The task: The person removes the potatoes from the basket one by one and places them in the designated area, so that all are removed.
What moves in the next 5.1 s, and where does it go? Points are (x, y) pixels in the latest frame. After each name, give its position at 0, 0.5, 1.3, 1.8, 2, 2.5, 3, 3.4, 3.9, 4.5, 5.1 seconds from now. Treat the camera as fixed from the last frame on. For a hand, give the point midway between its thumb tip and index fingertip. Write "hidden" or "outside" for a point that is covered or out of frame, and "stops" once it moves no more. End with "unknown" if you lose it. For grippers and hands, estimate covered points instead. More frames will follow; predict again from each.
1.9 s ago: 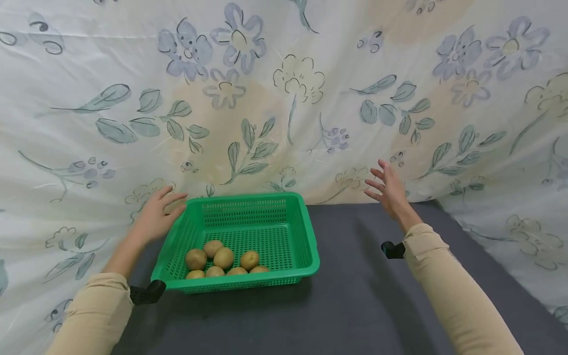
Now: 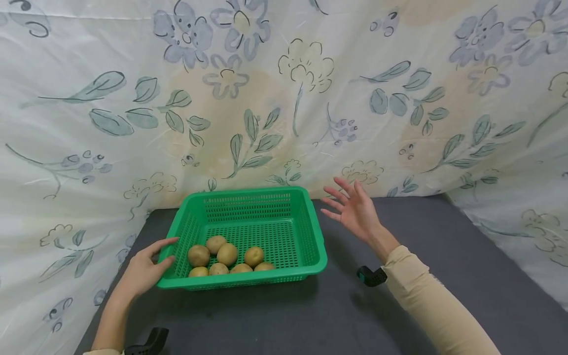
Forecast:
round yellow potato: (254, 256) (254, 256) (254, 256) (254, 256) (254, 256) (254, 256) (254, 256) (254, 256) (254, 256) (254, 257) (253, 241)
right hand: (346, 179) (322, 173) (279, 170) (259, 180) (252, 179) (244, 211) (246, 228) (246, 233) (243, 251) (248, 256) (249, 239)

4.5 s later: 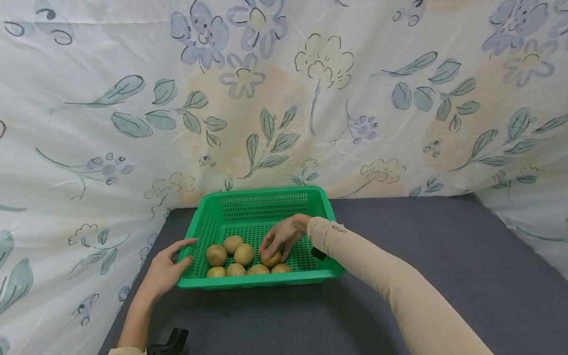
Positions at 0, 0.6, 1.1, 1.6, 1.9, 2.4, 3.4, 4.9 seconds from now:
round yellow potato: (271, 257) (269, 241) (269, 225) (279, 200) (288, 190) (303, 180) (341, 182) (378, 224)
right hand: (264, 257) (265, 240) (266, 222) (277, 195) (287, 183) (304, 173) (345, 174) (378, 216)

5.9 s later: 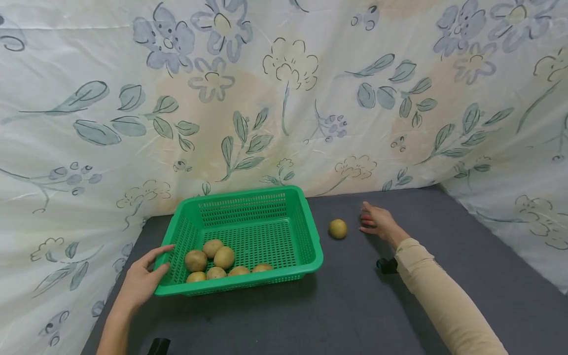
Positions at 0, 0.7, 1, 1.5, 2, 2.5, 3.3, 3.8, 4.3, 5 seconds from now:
right hand: (367, 205) (371, 200) (373, 192) (372, 171) (347, 157) (315, 159) (279, 179) (259, 205) (252, 222) (238, 246)

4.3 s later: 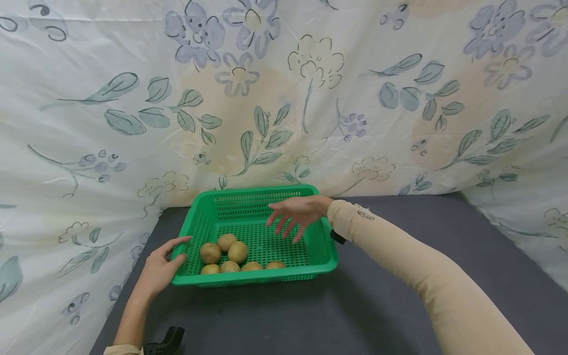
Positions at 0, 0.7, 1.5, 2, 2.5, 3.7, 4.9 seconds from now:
oval yellow-brown potato: (275, 265) (275, 265) (275, 265) (277, 266) (276, 267) (274, 205) (345, 176)
right hand: (270, 218) (255, 242) (268, 267) (270, 270) (270, 271) (272, 200) (349, 168)

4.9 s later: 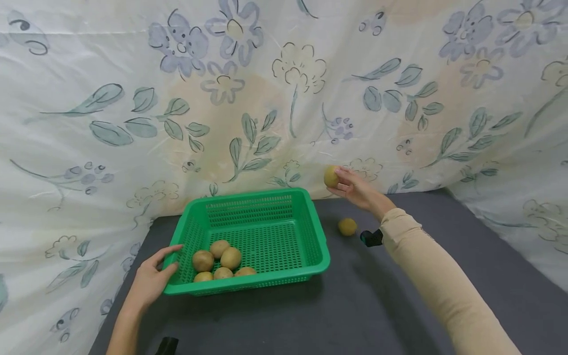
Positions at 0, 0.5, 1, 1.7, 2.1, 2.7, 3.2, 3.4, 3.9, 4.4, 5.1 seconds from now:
oval yellow-brown potato: (333, 177) (360, 195) (370, 214) (372, 224) (366, 219) stops
right hand: (336, 169) (365, 186) (374, 206) (375, 216) (379, 214) (389, 211) (403, 201) (403, 194) (388, 165) (342, 148) (280, 162)

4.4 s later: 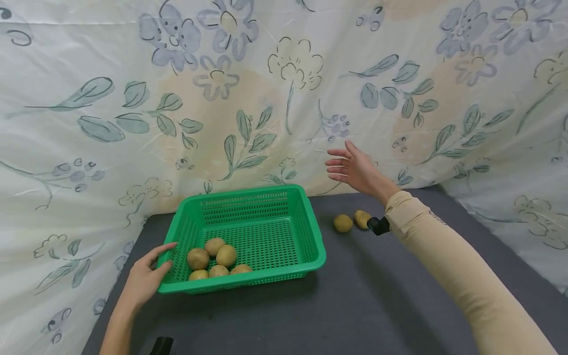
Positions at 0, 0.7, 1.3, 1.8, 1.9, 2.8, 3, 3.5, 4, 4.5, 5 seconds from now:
oblong tan potato: (240, 269) (240, 269) (240, 269) (240, 269) (240, 269) (240, 269) (240, 269) (240, 271) (241, 270) (241, 268) (244, 236)
right hand: (339, 146) (276, 160) (253, 187) (237, 214) (235, 218) (231, 257) (233, 262) (235, 271) (236, 273) (237, 268) (242, 233)

